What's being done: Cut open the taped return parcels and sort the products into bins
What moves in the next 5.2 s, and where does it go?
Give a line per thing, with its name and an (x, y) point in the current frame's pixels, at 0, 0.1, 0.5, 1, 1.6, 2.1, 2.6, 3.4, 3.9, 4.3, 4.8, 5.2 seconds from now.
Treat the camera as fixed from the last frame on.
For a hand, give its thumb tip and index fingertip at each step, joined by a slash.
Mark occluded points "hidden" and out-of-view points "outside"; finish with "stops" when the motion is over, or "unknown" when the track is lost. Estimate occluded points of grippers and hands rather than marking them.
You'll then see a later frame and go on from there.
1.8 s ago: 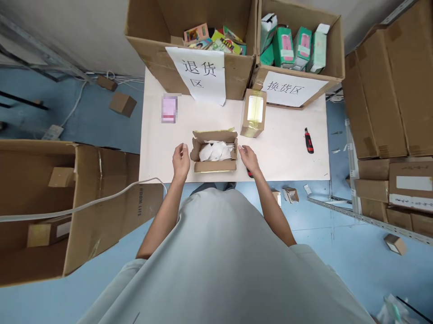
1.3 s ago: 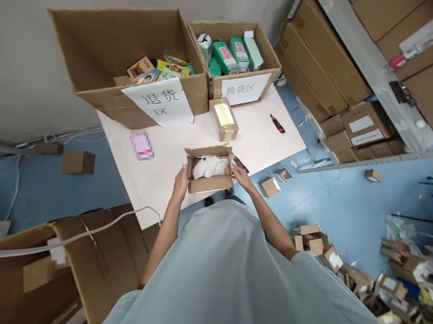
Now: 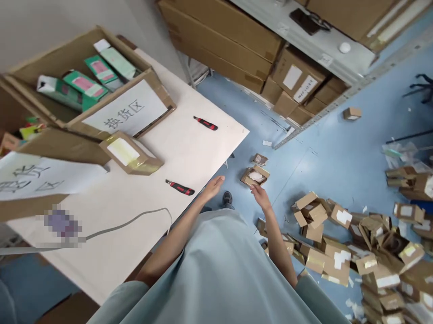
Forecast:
small cardboard parcel with yellow tape: (131, 155) (131, 155) (131, 155) (129, 154) (136, 223) (130, 225) (140, 225) (128, 226) (125, 223) (106, 236) (112, 243) (108, 251)
left hand: (226, 176)/(227, 179) (209, 177)/(211, 179) (153, 194)/(164, 193) (85, 243)/(105, 232) (126, 251)/(111, 240) (119, 254)/(120, 243) (119, 256)/(127, 245) (102, 251)/(107, 246) (93, 260)/(86, 247) (104, 257)/(96, 242) (94, 268)/(101, 263) (96, 274)/(97, 274)

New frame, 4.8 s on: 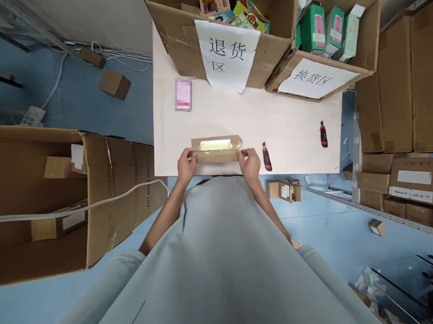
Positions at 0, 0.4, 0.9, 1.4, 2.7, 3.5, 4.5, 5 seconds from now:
small cardboard parcel with yellow tape: (217, 149) (209, 151) (227, 158) (235, 155) (256, 146) (257, 146) (257, 148) (258, 149)
red and black utility knife: (267, 157) (267, 157) (267, 157) (267, 157) hidden (252, 147) (278, 145) (293, 148)
left hand: (195, 153)/(196, 152) (184, 154)/(181, 154) (212, 163)/(206, 161) (217, 158)/(214, 154) (240, 152)/(238, 144) stops
right hand: (236, 149)/(238, 154) (212, 152)/(217, 155) (249, 155)/(249, 159) (256, 155)/(256, 160) unknown

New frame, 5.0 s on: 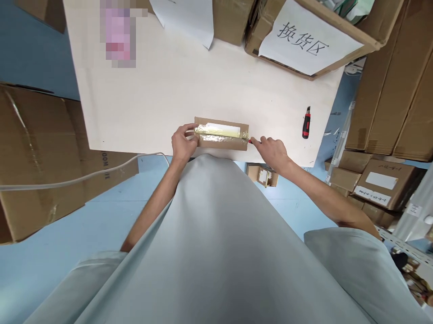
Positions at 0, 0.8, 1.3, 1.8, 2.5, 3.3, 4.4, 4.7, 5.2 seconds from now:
small cardboard parcel with yellow tape: (221, 134) (212, 133) (204, 129) (203, 130) (198, 126) (198, 129) (202, 128) stops
red and black utility knife: (254, 141) (245, 142) (239, 131) (216, 129) (187, 145) (181, 145) (230, 146) (234, 142) (230, 135)
left hand: (197, 137)/(197, 125) (190, 132)/(185, 124) (176, 133)/(172, 124) (185, 130)/(184, 122) (178, 116)/(181, 115) (181, 121)/(183, 119) (189, 122)/(192, 113) (222, 132)/(224, 126) (224, 133)/(224, 129)
right hand: (264, 150)/(253, 139) (246, 142)/(239, 137) (235, 134)/(235, 122) (214, 134)/(216, 115) (188, 152)/(193, 135) (185, 152)/(191, 144) (229, 152)/(232, 139) (235, 148)/(237, 133) (229, 141)/(233, 125)

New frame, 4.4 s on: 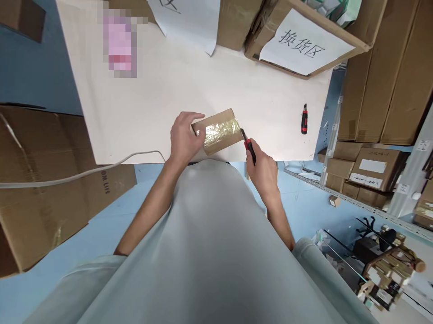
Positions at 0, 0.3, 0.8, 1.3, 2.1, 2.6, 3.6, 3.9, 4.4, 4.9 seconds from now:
red and black utility knife: (249, 147) (251, 143) (245, 137) (242, 136) (243, 138) (253, 138) (249, 136) (217, 140) (214, 137) (244, 134)
left hand: (206, 127)/(208, 119) (238, 134)/(238, 129) (241, 136)/(238, 131) (239, 137)/(239, 131) (237, 137)/(239, 130) (224, 139)/(227, 131) (204, 140)/(200, 129) stops
right hand: (249, 152)/(248, 140) (252, 148)/(250, 134) (245, 143)/(246, 127) (245, 144)/(244, 128) (248, 151)/(246, 133) (252, 144)/(252, 133) (249, 141)/(245, 133) (219, 143)/(216, 137) (222, 138)/(212, 133) (250, 137)/(244, 134)

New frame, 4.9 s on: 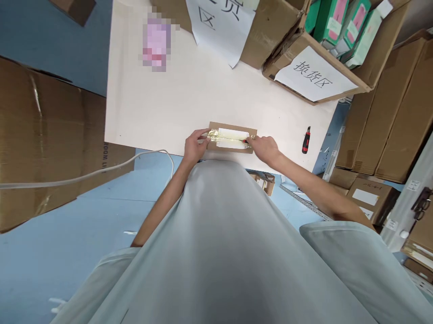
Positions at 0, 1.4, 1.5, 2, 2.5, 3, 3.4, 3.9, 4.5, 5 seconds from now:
small cardboard parcel with yellow tape: (231, 139) (233, 142) (231, 142) (218, 137) (224, 130) (221, 132) (219, 138) (222, 136) (222, 138) (224, 142)
red and black utility knife: (248, 141) (260, 153) (258, 155) (239, 147) (231, 133) (218, 147) (209, 152) (203, 156) (209, 149) (205, 159)
left hand: (211, 138)/(211, 130) (217, 135)/(210, 131) (214, 134)/(208, 130) (190, 127)/(188, 123) (203, 140)/(204, 135) (215, 121)/(214, 118) (214, 129)/(212, 126) (214, 123)/(213, 120) (213, 126)/(213, 123) (212, 126)/(213, 124)
right hand: (253, 145)/(248, 142) (260, 153)/(254, 150) (256, 154)/(251, 151) (239, 147)/(232, 142) (231, 136)/(228, 127) (215, 152)/(218, 143) (205, 156)/(211, 146) (204, 161)/(208, 158) (207, 153)/(210, 147) (205, 169)/(209, 161)

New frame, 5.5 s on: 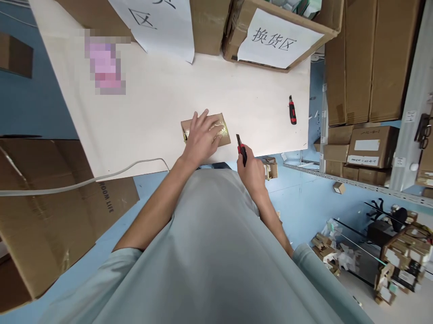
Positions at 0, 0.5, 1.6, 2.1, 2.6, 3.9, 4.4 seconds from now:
small cardboard parcel with yellow tape: (206, 131) (208, 134) (209, 136) (188, 141) (180, 141) (198, 129) (200, 129)
red and black utility knife: (242, 150) (230, 139) (237, 146) (241, 141) (227, 131) stops
left hand: (224, 136)/(224, 129) (229, 139)/(229, 134) (221, 138)/(226, 135) (194, 145)/(198, 133) (159, 152)/(151, 135) (181, 129)/(169, 128) (186, 127)/(186, 133)
right hand: (241, 156)/(243, 146) (235, 146)/(235, 130) (241, 162)/(240, 153) (242, 146)/(246, 137) (214, 134)/(212, 135) (220, 137)/(224, 136) unknown

